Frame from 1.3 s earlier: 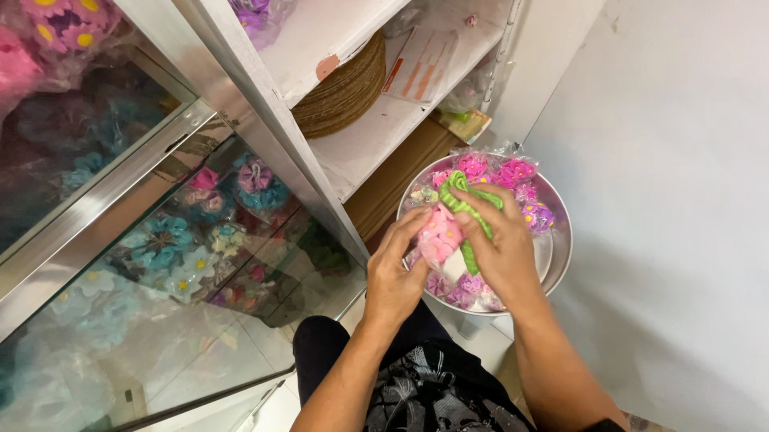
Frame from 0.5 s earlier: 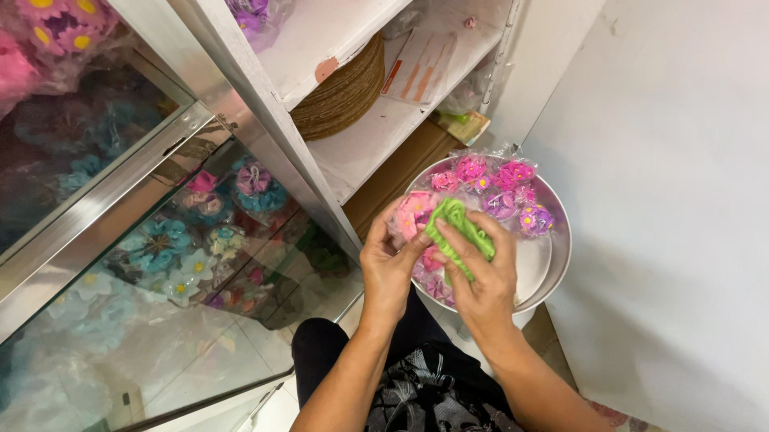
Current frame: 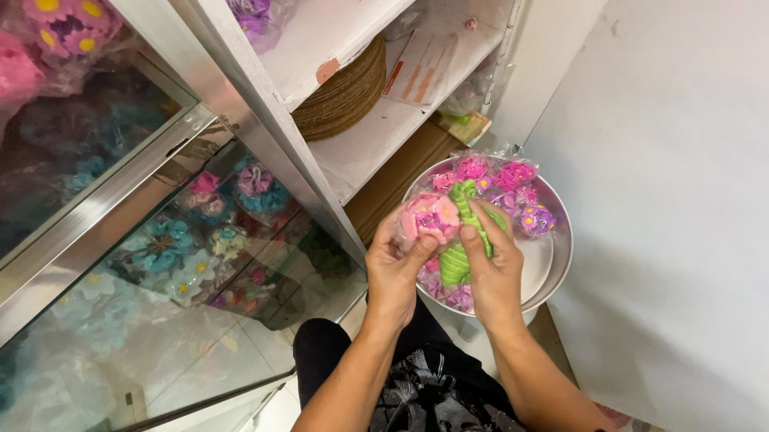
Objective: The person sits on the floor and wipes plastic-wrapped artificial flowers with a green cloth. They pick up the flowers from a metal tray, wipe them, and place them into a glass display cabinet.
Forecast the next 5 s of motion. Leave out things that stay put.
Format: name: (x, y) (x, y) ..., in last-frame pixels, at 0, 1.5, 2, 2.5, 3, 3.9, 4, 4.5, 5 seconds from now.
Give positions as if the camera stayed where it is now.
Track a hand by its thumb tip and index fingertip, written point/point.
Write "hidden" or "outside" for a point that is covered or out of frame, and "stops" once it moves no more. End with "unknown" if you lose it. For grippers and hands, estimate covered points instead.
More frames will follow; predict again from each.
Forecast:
green striped cloth: (461, 235) (483, 223) (453, 245) (486, 217) (473, 212) (462, 219) (454, 231) (472, 224) (438, 222)
wrapped light pink flower ball: (429, 220) (444, 223) (422, 210) (445, 228) (438, 230) (427, 229) (424, 224) (440, 236) (413, 228)
left hand: (436, 241)/(409, 208) (421, 236)/(420, 210) (420, 231)/(400, 204) (453, 258)/(427, 208) (451, 256)/(433, 207) (443, 257)/(422, 205) (442, 254)/(419, 203) (444, 266)/(434, 215) (429, 255)/(406, 202)
right hand: (472, 230)/(474, 204) (473, 231)/(483, 202) (441, 270)/(439, 240) (482, 223)/(479, 197) (462, 235)/(455, 208) (450, 248)/(444, 219) (443, 262)/(437, 234) (458, 218)/(448, 203) (432, 258)/(423, 232)

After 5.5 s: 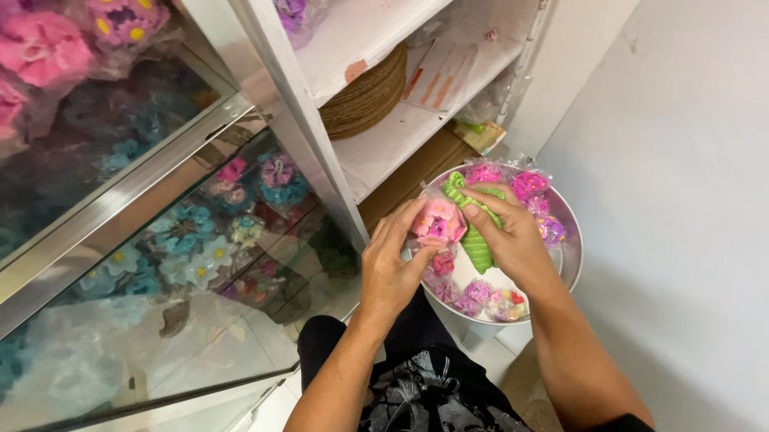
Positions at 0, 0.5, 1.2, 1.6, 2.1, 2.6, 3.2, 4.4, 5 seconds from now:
green striped cloth: (475, 222) (423, 223) (245, 194) (87, 107) (130, 126) (462, 165) (577, 233) (528, 259) (509, 228)
wrapped light pink flower ball: (437, 223) (376, 194) (167, 168) (44, 135) (75, 136) (70, 151) stops
wrapped lilac flower ball: (514, 209) (514, 209) (514, 209) (514, 209) (514, 209) (514, 209) (514, 209) (502, 224) (476, 224)
left hand: (449, 253)/(423, 206) (387, 226)/(339, 183) (179, 232)/(50, 186) (63, 172)/outside (94, 169)/outside unknown
right hand: (469, 214)/(460, 197) (421, 241)/(425, 202) (227, 174)/(204, 144) (96, 146)/(81, 123) (125, 158)/(93, 123) (460, 156)/(444, 130) (590, 212)/(587, 209) (518, 242)/(515, 247) (512, 218)/(512, 208)

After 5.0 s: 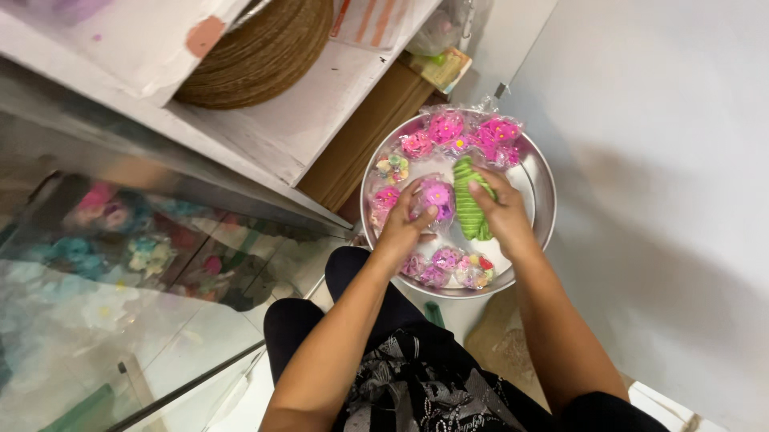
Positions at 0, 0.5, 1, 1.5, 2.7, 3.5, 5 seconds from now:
green striped cloth: (471, 200) (415, 210) (410, 234) (369, 268) (378, 258) (386, 254) (381, 213)
wrapped lilac flower ball: (434, 199) (385, 200) (375, 242) (349, 236) (358, 226) (351, 216) (361, 236)
left hand: (435, 213)/(415, 185) (390, 224)/(363, 181) (375, 271)/(353, 225) (360, 264)/(333, 221) (370, 260)/(337, 211) (356, 252)/(319, 209) (364, 265)/(332, 220)
right hand: (474, 190)/(473, 174) (402, 237)/(400, 204) (402, 231)/(395, 204) (363, 301)/(351, 265) (368, 291)/(358, 259) (372, 287)/(365, 249) (372, 249)/(365, 213)

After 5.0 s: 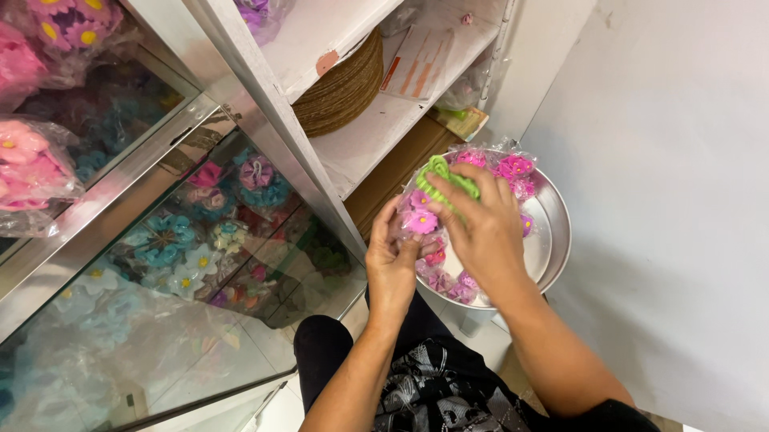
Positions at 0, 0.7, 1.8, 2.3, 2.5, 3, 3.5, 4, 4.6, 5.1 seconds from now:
green striped cloth: (443, 182) (439, 212) (433, 215) (449, 207) (432, 219) (457, 217) (461, 253) (469, 213) (462, 217) (442, 233)
wrapped lilac flower ball: (419, 214) (417, 207) (402, 202) (408, 206) (398, 202) (417, 213) (426, 210) (428, 210) (419, 221) (406, 210)
left hand: (420, 239)/(397, 201) (419, 236)/(396, 197) (403, 230)/(375, 202) (410, 231)/(377, 202) (405, 231)/(371, 205) (413, 238)/(386, 203) (409, 235)/(382, 198) (409, 227)/(405, 203) (410, 235)/(399, 202) (405, 232)/(389, 204)
right hand: (435, 210)/(431, 184) (430, 241)/(425, 211) (425, 244)/(418, 216) (437, 221)/(440, 187) (423, 247)/(421, 213) (455, 208)/(448, 191) (472, 222)/(461, 212) (440, 243)/(453, 198) (450, 242)/(442, 212) (432, 258)/(421, 231)

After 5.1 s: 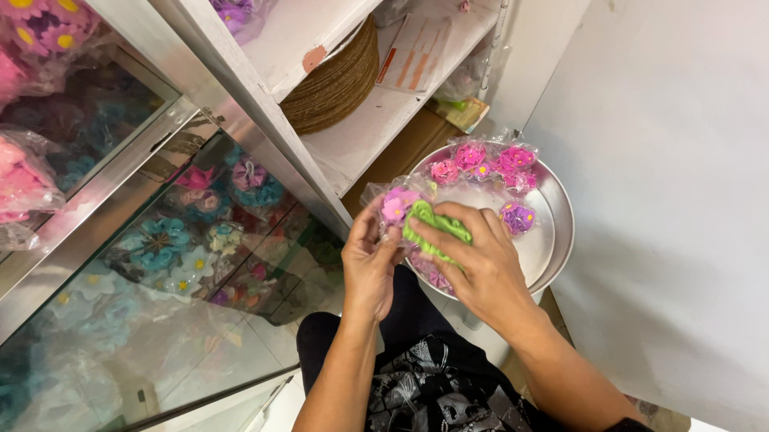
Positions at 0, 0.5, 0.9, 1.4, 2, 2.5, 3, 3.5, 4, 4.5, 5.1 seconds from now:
green striped cloth: (435, 233) (467, 227) (429, 235) (466, 224) (425, 236) (453, 218) (416, 245) (427, 225) (431, 242) (440, 234) (340, 205)
wrapped lilac flower ball: (400, 209) (426, 230) (410, 237) (430, 237) (425, 235) (421, 233) (399, 212) (390, 210) (386, 213) (382, 219) (278, 213)
left hand: (398, 232)/(382, 203) (422, 252)/(404, 217) (414, 246)/(404, 217) (420, 255)/(414, 228) (413, 242)/(412, 220) (414, 243)/(410, 220) (392, 232)/(392, 216) (393, 233)/(382, 212) (380, 236)/(369, 214) (378, 239)/(364, 214) (286, 241)/(251, 208)
right hand: (426, 259)/(413, 231) (456, 224)/(452, 198) (426, 266)/(410, 242) (450, 221)/(442, 202) (422, 267)/(407, 245) (439, 218)/(433, 196) (411, 274)/(397, 252) (414, 249)/(408, 217) (422, 261)/(414, 233) (439, 222)/(434, 199) (334, 227)/(315, 186)

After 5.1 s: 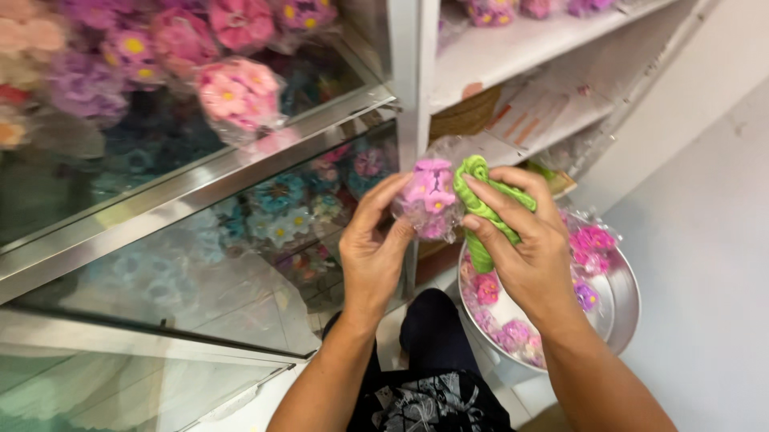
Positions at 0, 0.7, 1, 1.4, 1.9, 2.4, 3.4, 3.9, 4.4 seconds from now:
green striped cloth: (483, 206) (380, 121) (379, 154) (370, 130) (326, 87) outside outside outside outside
wrapped light pink flower ball: (238, 95) (238, 95) (238, 95) (229, 91) (213, 96) outside hidden hidden hidden
wrapped lilac flower ball: (429, 196) (320, 59) (316, 76) (280, 70) (247, 52) outside hidden hidden hidden
left hand: (425, 219)/(410, 184) (317, 96)/(309, 61) (335, 102)/(313, 59) (258, 121)/(237, 55) (218, 136)/(207, 71) outside outside outside outside
right hand: (468, 222)/(471, 184) (358, 148)/(359, 43) (341, 127)/(325, 59) (320, 103)/(307, 60) (281, 52)/(292, 52) outside outside outside outside

